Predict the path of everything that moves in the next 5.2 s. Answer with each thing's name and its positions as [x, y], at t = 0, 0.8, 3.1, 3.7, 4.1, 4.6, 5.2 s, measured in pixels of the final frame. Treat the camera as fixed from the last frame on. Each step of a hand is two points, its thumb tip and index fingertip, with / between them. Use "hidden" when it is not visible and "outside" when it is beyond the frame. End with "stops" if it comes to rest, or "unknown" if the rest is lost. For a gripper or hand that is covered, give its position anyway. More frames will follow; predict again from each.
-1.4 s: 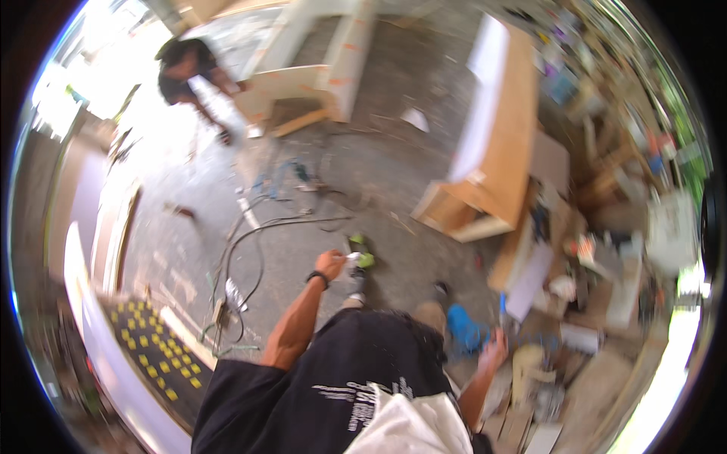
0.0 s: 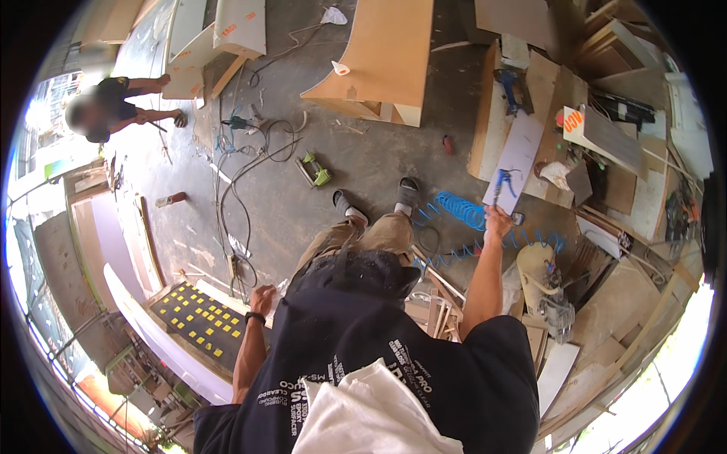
crumpled white cloth: [279, 291] [267, 302] [337, 313] [370, 299] [375, 310] [259, 314] [280, 309]
blue air blow gun: [502, 182] [535, 145] [184, 446] hidden hidden hidden hidden
blue coiled air hose: [460, 210] [465, 174] [452, 167] stops
left hand: [274, 289]/[273, 288] [262, 305]/[261, 305] [328, 313]/[330, 311] [362, 304]/[366, 302] [361, 309]/[367, 307] [254, 318]/[259, 316] [277, 314]/[282, 312]
right hand: [490, 204]/[490, 203] [520, 162]/[522, 162] outside/[127, 453] [314, 196]/[327, 192] [314, 178]/[326, 176] [232, 234]/[240, 230] [197, 214]/[200, 210]

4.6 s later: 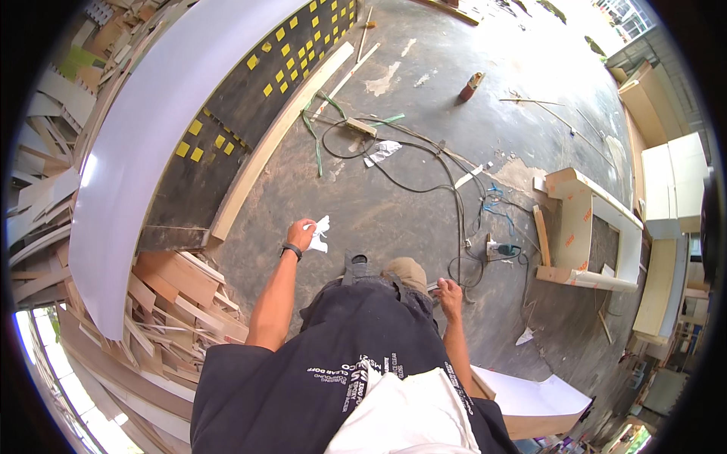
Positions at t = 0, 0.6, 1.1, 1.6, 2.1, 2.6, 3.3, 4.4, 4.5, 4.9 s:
crumpled white cloth: [319, 234] [320, 266] [398, 286] hidden hidden hidden hidden hidden hidden hidden
left hand: [315, 225]/[313, 225] [312, 258]/[311, 260] [386, 273]/[386, 273] [366, 268]/[366, 269] [367, 261]/[365, 263] [386, 268]/[385, 269] [397, 266]/[392, 259] [379, 245]/[380, 247] [381, 247]/[379, 249] [394, 260]/[386, 257]
right hand: [441, 280]/[438, 285] [479, 220]/[479, 229] [451, 133]/[452, 137] [438, 153]/[440, 158] [445, 161]/[448, 167] [443, 160]/[447, 164] [432, 147]/[436, 150] [428, 147]/[432, 150] [428, 147]/[432, 151] [422, 149]/[426, 153]

